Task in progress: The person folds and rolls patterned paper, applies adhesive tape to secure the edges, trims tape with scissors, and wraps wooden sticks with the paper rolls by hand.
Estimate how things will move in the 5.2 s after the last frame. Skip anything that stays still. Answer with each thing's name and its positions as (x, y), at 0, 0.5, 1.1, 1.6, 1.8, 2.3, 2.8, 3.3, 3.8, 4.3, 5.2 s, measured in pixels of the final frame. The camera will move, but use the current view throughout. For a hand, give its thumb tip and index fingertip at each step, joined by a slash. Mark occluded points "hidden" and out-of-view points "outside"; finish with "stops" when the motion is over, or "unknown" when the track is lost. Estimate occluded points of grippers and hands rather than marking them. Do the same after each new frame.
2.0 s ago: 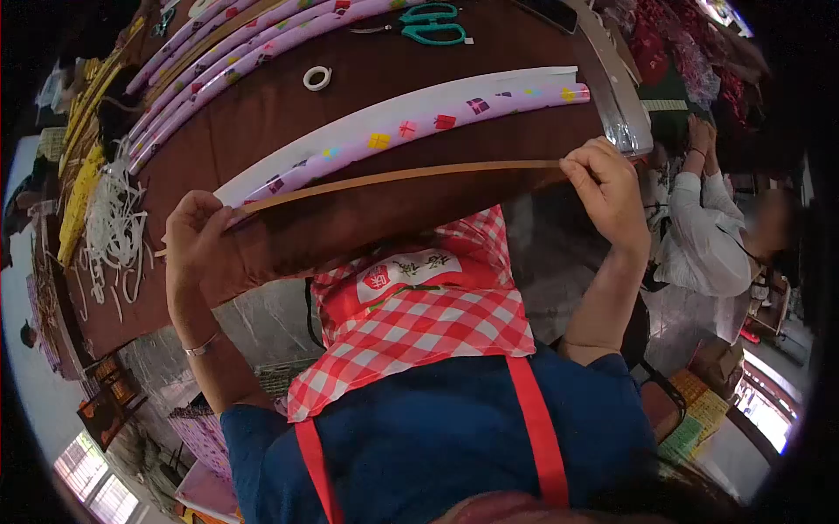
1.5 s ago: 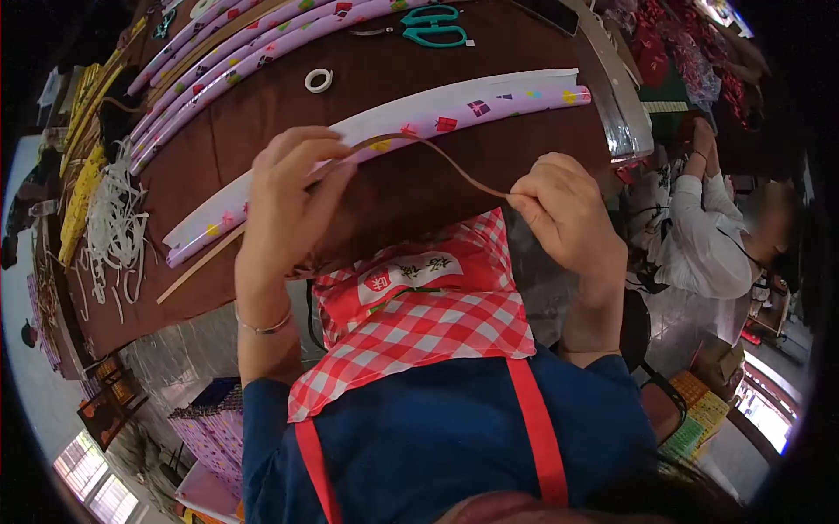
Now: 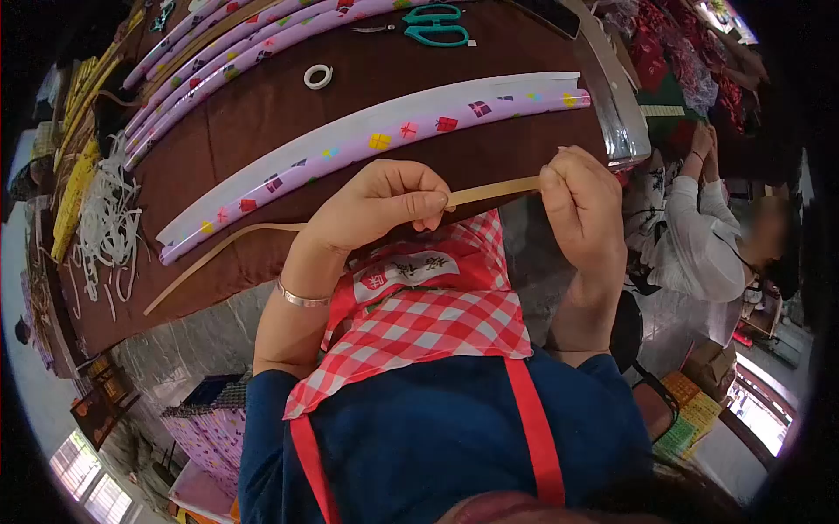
long thin brown strip: (299, 227) (304, 185) (312, 187) (311, 185) (309, 186) (303, 192) (298, 236) (454, 178) (446, 175) (425, 176) (410, 202)
left hand: (440, 197)/(444, 209) (414, 176)/(411, 180) (434, 191)/(429, 196) (430, 188)/(426, 192) (413, 184)/(417, 191) (430, 201)/(410, 183) (460, 207)/(452, 222) (447, 188)/(447, 201) (422, 185)/(435, 200) (396, 194)/(402, 209) (376, 193)/(370, 192)
right hand: (542, 170)/(552, 182) (527, 226)/(526, 223) (501, 239)/(492, 226) (510, 235)/(504, 223) (511, 229)/(513, 225) (512, 226)/(525, 219) (486, 231)/(488, 207) (465, 171)/(467, 134) (476, 148)/(479, 114) (478, 145)/(471, 127) (477, 220)/(467, 212)

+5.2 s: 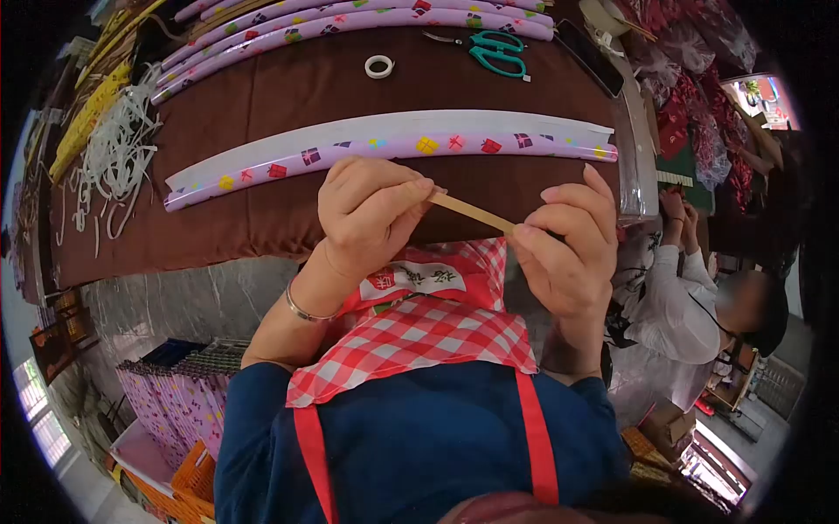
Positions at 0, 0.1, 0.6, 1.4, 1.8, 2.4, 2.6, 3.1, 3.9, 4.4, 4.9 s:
long thin brown strip: (461, 208) (463, 202) (458, 203) (481, 215) (485, 200) (421, 122) (399, 117) (322, 58) (239, 177) (264, 128) (235, 124)
left hand: (427, 192)/(428, 189) (426, 190)/(423, 187) (421, 204)/(428, 222) (445, 217)/(438, 212) (468, 202)/(462, 191) (287, 114)/(291, 109) (291, 112)/(293, 88) (205, 58)/(206, 45) (115, 177)/(117, 171) (428, 214)/(421, 182) (385, 185)/(369, 177)
right hand: (515, 239)/(516, 230) (514, 230)/(522, 221) (513, 186)/(524, 184) (513, 245)/(534, 195) (509, 209)/(512, 198) (588, 180)/(594, 170) (611, 196)/(608, 189) (592, 175)/(595, 169) (452, 211)/(456, 202) (421, 211)/(428, 205) (433, 172)/(444, 173)

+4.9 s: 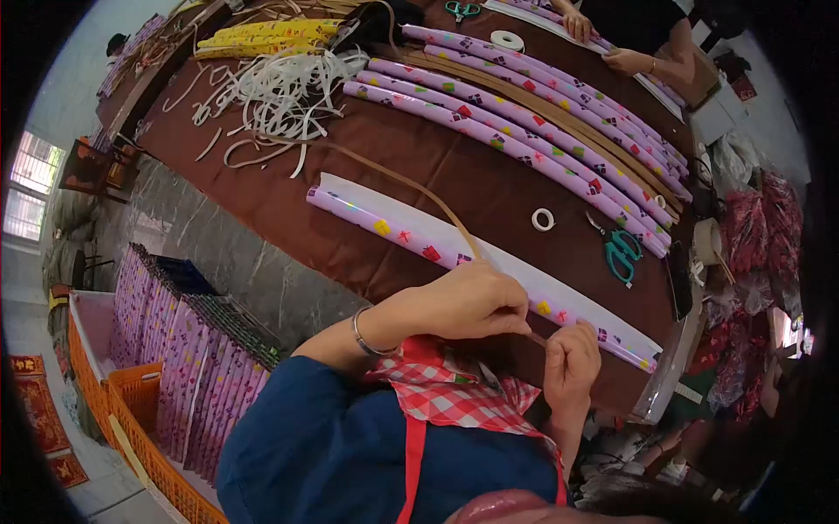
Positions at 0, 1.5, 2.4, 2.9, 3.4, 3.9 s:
long thin brown strip: (435, 200) (469, 215) (623, 328) (629, 334) (621, 311) (584, 274)
white tape backing strip: hidden hidden (659, 346) (656, 350) (637, 315) (589, 274)
left hand: (519, 334)/(510, 321) (527, 283)/(515, 292) (653, 333)/(655, 328) (655, 342)/(655, 342) (621, 301)/(624, 300) (564, 228)/(567, 226)
right hand: (549, 341)/(554, 345) (576, 305)/(584, 303) (644, 369)/(644, 372) (640, 368)/(641, 370) (637, 366)/(638, 365) (646, 374)/(644, 370)

